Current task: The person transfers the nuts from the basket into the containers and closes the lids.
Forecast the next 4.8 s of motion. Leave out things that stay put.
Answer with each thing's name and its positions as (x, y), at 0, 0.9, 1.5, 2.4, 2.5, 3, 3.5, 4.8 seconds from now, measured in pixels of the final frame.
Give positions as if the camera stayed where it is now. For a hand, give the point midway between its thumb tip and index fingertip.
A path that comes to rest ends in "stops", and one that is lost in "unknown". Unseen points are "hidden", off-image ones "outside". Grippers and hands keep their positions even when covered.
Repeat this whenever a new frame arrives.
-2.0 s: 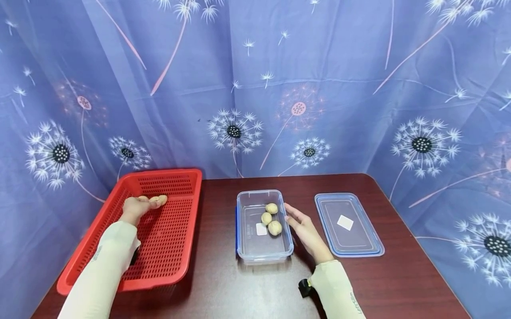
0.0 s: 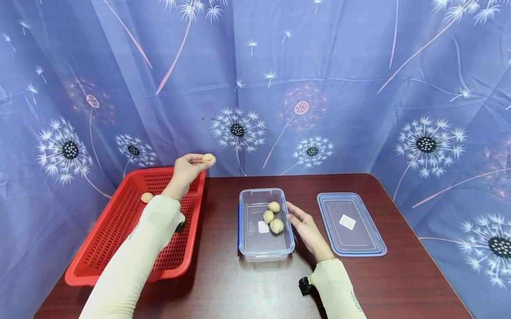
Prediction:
walnut: (208, 159) (254, 178) (264, 196) (264, 206) stops
left hand: (212, 160) (257, 179) (266, 197) (267, 207) (266, 207) (264, 197) (257, 171) (162, 185)

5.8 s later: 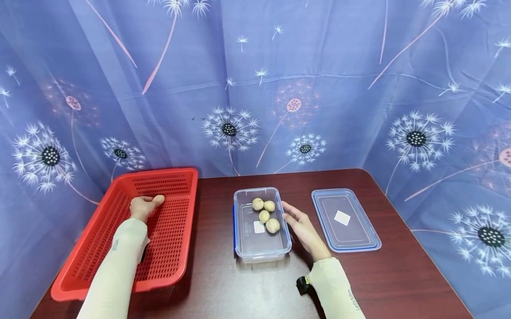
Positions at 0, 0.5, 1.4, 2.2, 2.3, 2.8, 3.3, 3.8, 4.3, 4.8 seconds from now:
walnut: (159, 199) (160, 200) (168, 190) (193, 187) (197, 188) (217, 189) (246, 208) (258, 223) (274, 236) (275, 241)
left hand: (159, 200) (160, 202) (168, 191) (194, 189) (198, 189) (218, 192) (248, 210) (262, 225) (275, 239) (276, 241)

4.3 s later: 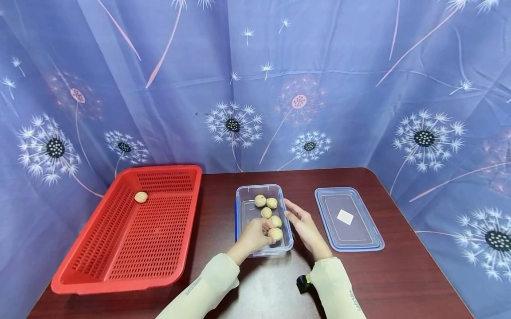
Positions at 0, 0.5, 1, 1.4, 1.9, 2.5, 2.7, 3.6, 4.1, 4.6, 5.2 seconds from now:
left hand: (276, 236) (277, 239) (275, 227) (276, 220) (243, 190) (173, 157) (157, 163) (143, 193) (148, 197) stops

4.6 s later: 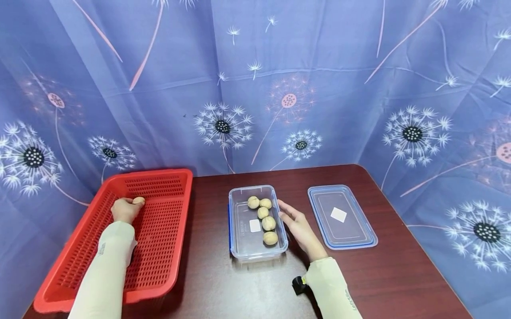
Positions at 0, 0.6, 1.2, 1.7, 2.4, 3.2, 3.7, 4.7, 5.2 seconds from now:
walnut: (139, 201) (139, 202) (141, 201) (142, 196) (146, 182) (176, 166) (207, 165) (250, 208) (257, 218)
left hand: (139, 203) (140, 203) (143, 201) (146, 196) (152, 179) (181, 165) (212, 165) (254, 208) (262, 218)

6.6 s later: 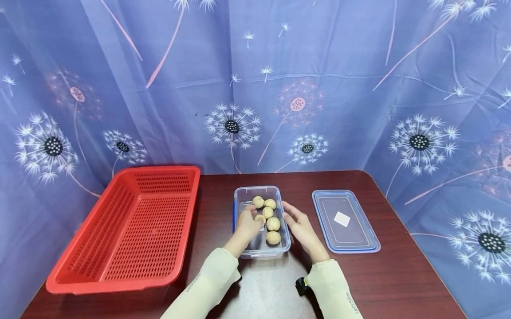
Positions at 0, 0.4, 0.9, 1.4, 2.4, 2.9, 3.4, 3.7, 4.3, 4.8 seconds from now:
clear plastic lid with blue rim: (345, 221) (345, 221) (345, 221) (345, 221) (344, 222) (344, 221) (339, 213) (328, 207) (298, 193) (281, 183)
left hand: (261, 213) (270, 209) (305, 205) (328, 222) (332, 226) (333, 225) (327, 218) (311, 211) (275, 198) (255, 187)
right hand: (285, 208) (286, 208) (314, 205) (352, 204) unknown

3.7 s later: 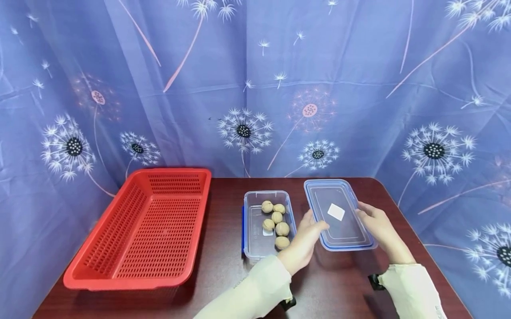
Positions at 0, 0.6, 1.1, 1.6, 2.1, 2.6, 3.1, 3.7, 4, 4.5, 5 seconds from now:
clear plastic lid with blue rim: (339, 214) (308, 198) (292, 187) (284, 182) (276, 181) (278, 188) (276, 200) (274, 211) (273, 216) (272, 222) (272, 224)
left hand: (322, 217) (286, 202) (265, 191) (257, 185) (248, 184) (245, 189) (248, 191) (247, 192) (248, 197) (250, 203) (251, 204)
right hand: (360, 206) (332, 191) (323, 180) (316, 174) (310, 177) (303, 180) (302, 184) (297, 195) (293, 203) (287, 210) (286, 212)

